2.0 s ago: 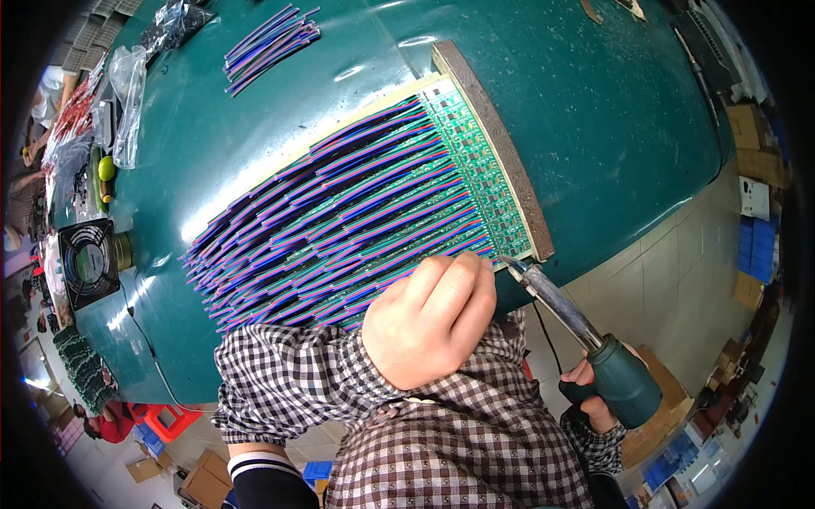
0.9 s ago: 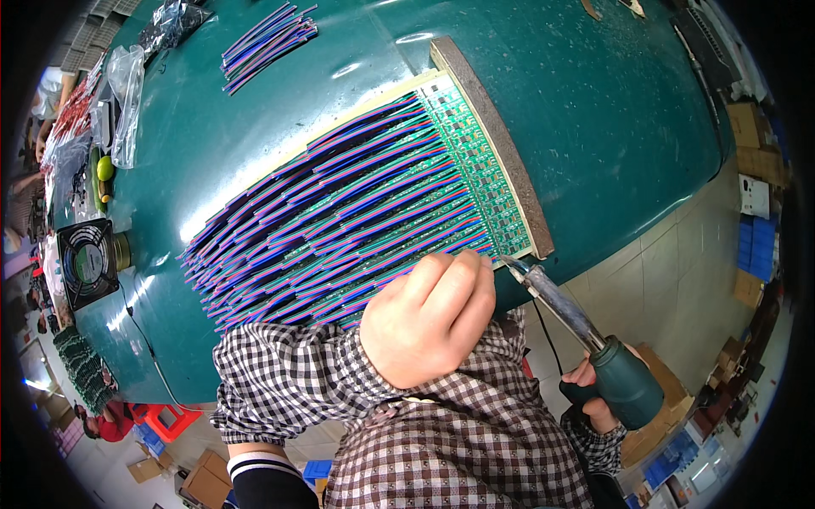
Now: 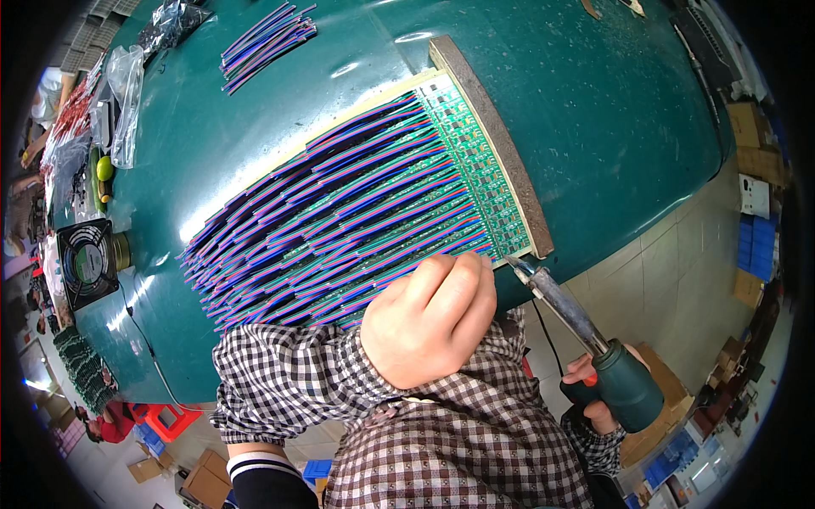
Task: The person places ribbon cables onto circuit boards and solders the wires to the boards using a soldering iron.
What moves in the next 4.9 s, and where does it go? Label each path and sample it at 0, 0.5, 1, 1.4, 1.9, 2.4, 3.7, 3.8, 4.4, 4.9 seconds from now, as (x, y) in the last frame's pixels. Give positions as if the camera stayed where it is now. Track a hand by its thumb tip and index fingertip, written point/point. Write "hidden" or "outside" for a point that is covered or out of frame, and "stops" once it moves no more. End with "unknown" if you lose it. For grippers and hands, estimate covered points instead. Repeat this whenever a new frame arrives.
green soldering gun: (609, 360) (605, 359) (608, 360) (617, 353) (645, 318) (650, 301) (651, 283) (650, 282) (664, 242) (665, 178)
circuit board panel covered with ribbon cables: (369, 214) (369, 214) (369, 214) (369, 214) (369, 214) (369, 214) (369, 214) (369, 214) (369, 214) (356, 226)
left hand: (463, 299)/(485, 262) (463, 296)/(480, 267) (463, 296)/(478, 268) (464, 297)/(480, 267) (458, 301)/(479, 265) (457, 307)/(486, 274) (456, 301)/(485, 267) (458, 301)/(486, 266) (386, 331)/(408, 310) (370, 179)/(340, 124)
right hand: (582, 416)/(571, 369) (577, 411)/(569, 376) (570, 414)/(566, 377) (596, 409)/(598, 350) (649, 361)/(606, 308) (660, 339)/(608, 293) (665, 320)/(612, 278) (665, 318)/(612, 277) (682, 260)/(637, 235) (679, 182)/(637, 163)

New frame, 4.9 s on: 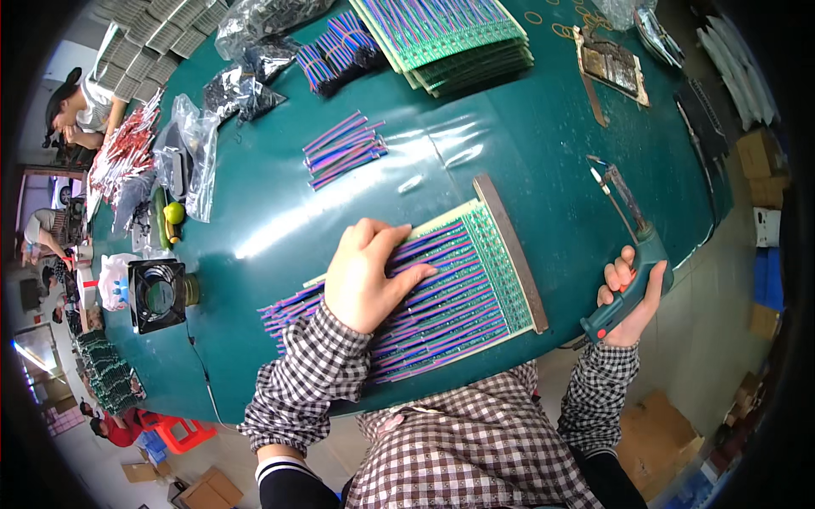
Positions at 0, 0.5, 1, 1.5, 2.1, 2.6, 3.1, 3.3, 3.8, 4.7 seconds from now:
green soldering gun: (649, 260) (643, 257) (643, 252) (640, 256) (632, 259) (635, 272) (643, 276) (647, 265) (656, 256) (661, 247)
circuit board panel covered with ribbon cables: (410, 302) (409, 306) (396, 289) (374, 293) (363, 300) outside outside outside outside outside
left hand: (423, 270)/(403, 227) (429, 275)/(402, 248) (389, 235)/(371, 220) (315, 221)/(313, 217) (337, 220)/(327, 222) outside (470, 32)/outside (464, 63)/(453, 15) (317, 161)/(315, 143) (320, 184)/(316, 163)
right hand: (662, 261)/(626, 250) (654, 261)/(619, 252) (655, 257)/(621, 247) (653, 264)/(619, 252) (645, 271)/(611, 256) (645, 285)/(613, 263) (652, 294)/(624, 269) (652, 280)/(625, 258) (663, 265)/(635, 247) (671, 256)/(640, 240)

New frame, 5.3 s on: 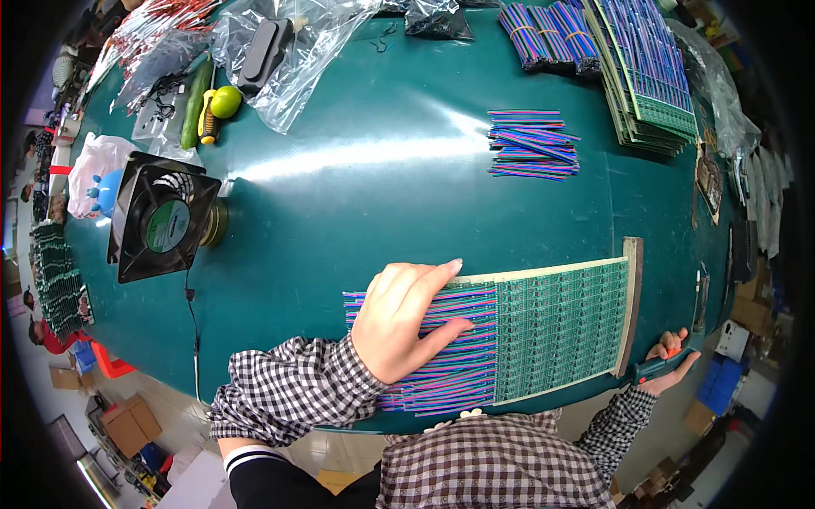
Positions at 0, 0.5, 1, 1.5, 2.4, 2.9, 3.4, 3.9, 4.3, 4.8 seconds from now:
green soldering gun: (694, 341) (727, 343) (746, 372) hidden (695, 341) (683, 336) (644, 362) (621, 373) (605, 373) (599, 373)
left hand: (462, 322)/(459, 264) (520, 177)/(536, 160) (531, 142)/(532, 135) (528, 145)/(535, 135) (537, 152)/(544, 143) (517, 249)/(522, 230) (492, 317)/(515, 291) (492, 312)/(511, 283) stops
right hand: (696, 353)/(684, 328) (731, 350)/(720, 324) unknown

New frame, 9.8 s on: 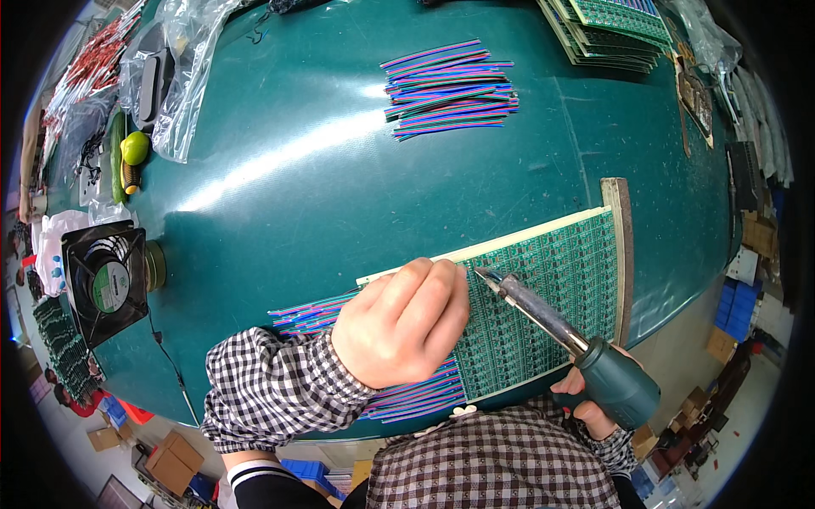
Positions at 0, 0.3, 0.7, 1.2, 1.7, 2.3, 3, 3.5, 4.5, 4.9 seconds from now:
green soldering gun: (597, 360) (596, 361) (594, 361) (599, 362) (627, 322) (677, 274) (677, 299) (675, 310) (653, 329) (628, 351)
short multicolored ribbon cable: hidden hidden hidden hidden (399, 280) (423, 273) stops
short multicolored ribbon cable: hidden hidden hidden hidden hidden hidden (417, 186) (448, 216) (465, 277) (463, 276)
left hand: (437, 297)/(458, 270) (436, 297)/(456, 270) (439, 297)/(449, 272) (441, 302)/(452, 277) (437, 303)/(454, 268) (433, 113)/(430, 99) (390, 196)/(394, 189) (437, 214)/(435, 202) (440, 317)/(464, 281) (441, 318)/(463, 279)
right hand: (562, 412)/(559, 386) (564, 412)/(557, 386) (560, 415)/(554, 387) (564, 415)/(558, 388) (630, 365)/(596, 313) (687, 295)/(648, 271) (687, 322)/(648, 294) (683, 333)/(645, 307) (658, 367)/(619, 322) (615, 404)/(597, 340)

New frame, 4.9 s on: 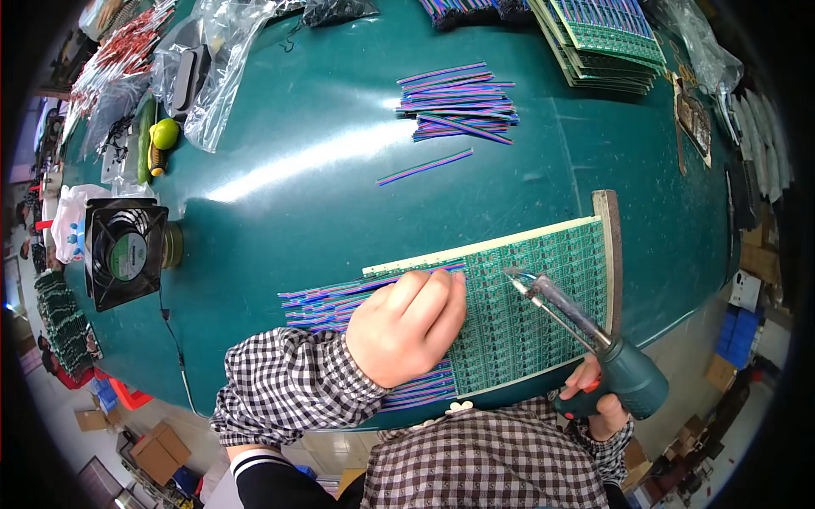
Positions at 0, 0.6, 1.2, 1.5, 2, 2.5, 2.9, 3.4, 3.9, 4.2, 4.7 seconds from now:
green soldering gun: (618, 358) (585, 361) (581, 360) (587, 360) (588, 363) (583, 362) (590, 363) (587, 363) (585, 364) (582, 364) (591, 365)
right hand: (603, 408)/(588, 348) (555, 410)/(555, 381) (548, 409)/(551, 383) (554, 412)/(556, 378) (557, 412)/(556, 382) (553, 411)/(553, 384) (557, 413)/(555, 385) (557, 414)/(558, 379) (553, 416)/(555, 385) (550, 414)/(551, 387) (558, 415)/(557, 382)

